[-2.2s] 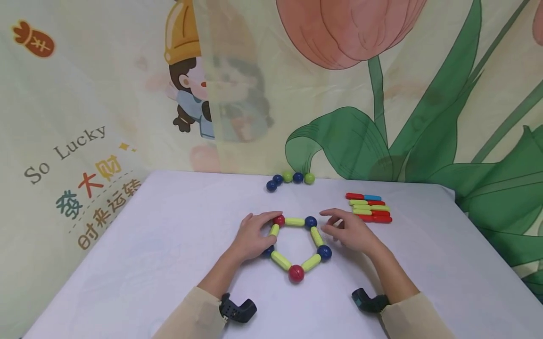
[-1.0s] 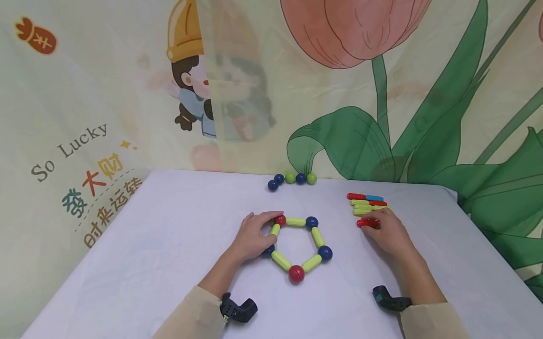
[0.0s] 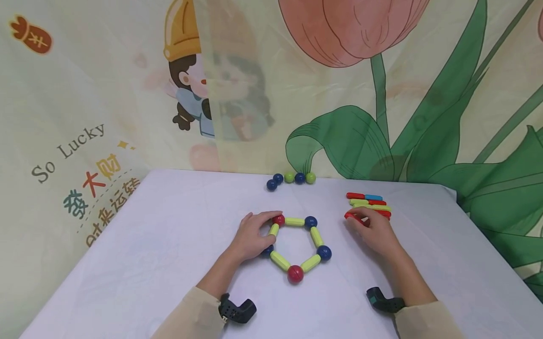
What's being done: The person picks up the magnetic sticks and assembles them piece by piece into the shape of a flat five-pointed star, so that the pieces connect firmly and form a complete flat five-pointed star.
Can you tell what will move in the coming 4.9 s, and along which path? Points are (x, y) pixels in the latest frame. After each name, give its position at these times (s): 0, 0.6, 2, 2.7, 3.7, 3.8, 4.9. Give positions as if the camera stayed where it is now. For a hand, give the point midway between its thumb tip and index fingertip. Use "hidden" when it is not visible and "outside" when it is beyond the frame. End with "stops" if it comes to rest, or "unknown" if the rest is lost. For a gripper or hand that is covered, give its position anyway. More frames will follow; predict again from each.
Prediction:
red magnetic stick: (354, 217) (334, 224) (329, 227) stops
red magnetic stick: hidden (383, 220) (383, 220) hidden (377, 223) (377, 223) (373, 216)
right hand: (347, 218) (329, 225) (337, 222) (364, 212) (380, 220) (380, 221) (373, 218)

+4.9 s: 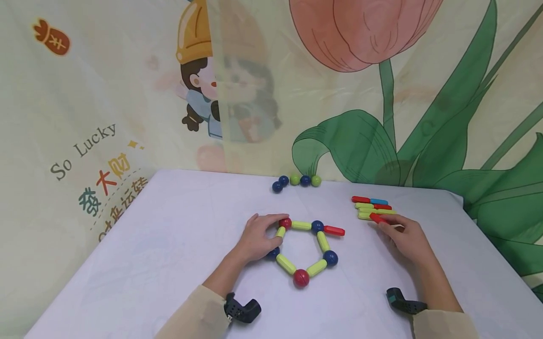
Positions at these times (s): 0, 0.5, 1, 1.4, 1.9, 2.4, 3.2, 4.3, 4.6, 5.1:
red magnetic stick: (378, 219) (376, 215) (359, 225) (351, 238) (343, 246) stops
right hand: (379, 222) (377, 217) (359, 225) (351, 237) (343, 242) (344, 243) (349, 207) (321, 176) (320, 180) (316, 182)

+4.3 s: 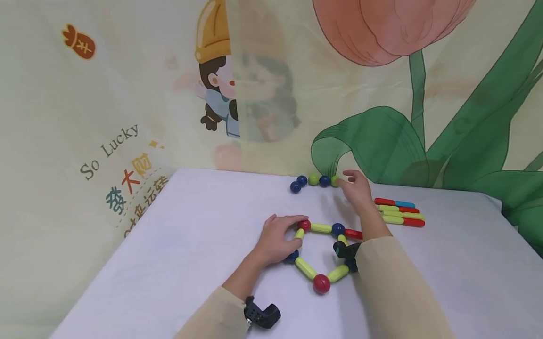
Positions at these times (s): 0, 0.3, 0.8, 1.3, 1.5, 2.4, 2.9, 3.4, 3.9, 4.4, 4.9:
green magnetic ball: (335, 181) (336, 180) (338, 183) (338, 184) (343, 182) (345, 173) (349, 181) (356, 191) (362, 204) (372, 216) (380, 236)
right hand: (341, 176) (340, 179) (336, 182) (340, 184) (344, 181) (346, 171) (349, 178) (356, 188) (360, 202) (369, 214) (377, 233)

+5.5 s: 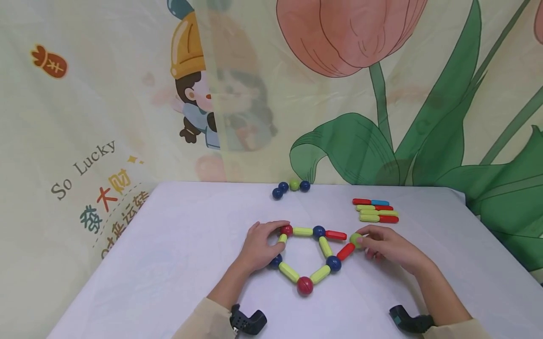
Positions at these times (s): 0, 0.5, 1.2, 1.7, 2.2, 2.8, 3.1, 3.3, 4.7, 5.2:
pentagon frame of magnetic sticks and balls: (305, 255) hidden hidden (305, 255) (311, 255) (319, 261) stops
red magnetic stick: (336, 235) (336, 235) (336, 235) (336, 235) (329, 227) (317, 224) (309, 223) (306, 223) (299, 226) (299, 226)
red magnetic stick: (346, 251) (346, 251) (346, 251) (346, 251) (342, 238) (333, 230) (324, 226) (321, 226) (314, 226) (314, 226)
green magnetic ball: (356, 240) (355, 240) (352, 238) (352, 238) (344, 225) (328, 217) (317, 214) (314, 214) (303, 215) (303, 215)
red magnetic stick: (389, 219) (389, 219) (389, 219) (389, 219) (389, 219) (389, 219) (389, 219) (389, 219) hidden (381, 229)
right hand: (354, 240) (351, 240) (347, 238) (349, 237) (345, 242) (341, 243) (335, 240) (331, 238) (364, 225) (367, 232)

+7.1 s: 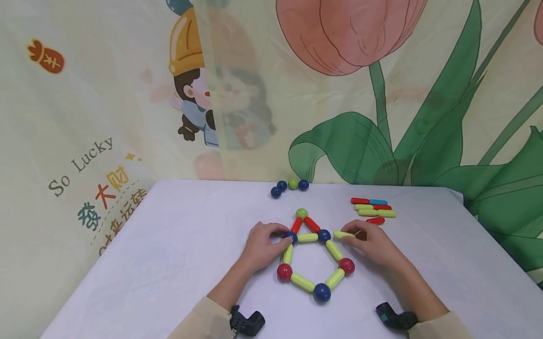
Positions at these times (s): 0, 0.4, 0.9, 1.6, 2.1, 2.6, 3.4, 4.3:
red magnetic stick: (376, 221) (376, 221) (376, 221) (374, 221) (371, 223) (368, 223) (367, 224) (362, 222)
right hand: (341, 237) (338, 238) (345, 231) (370, 223) (372, 227) (371, 230) (373, 225) (369, 219)

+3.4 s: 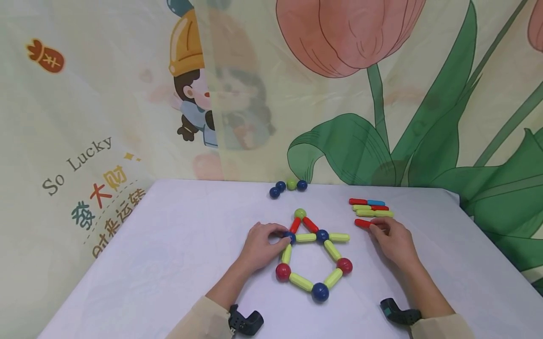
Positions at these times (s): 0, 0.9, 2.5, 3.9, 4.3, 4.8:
red magnetic stick: (365, 224) (360, 222) (353, 251) (352, 251) (352, 251) hidden
right hand: (371, 226) (367, 220) (354, 242) (348, 177) (323, 171) (301, 174)

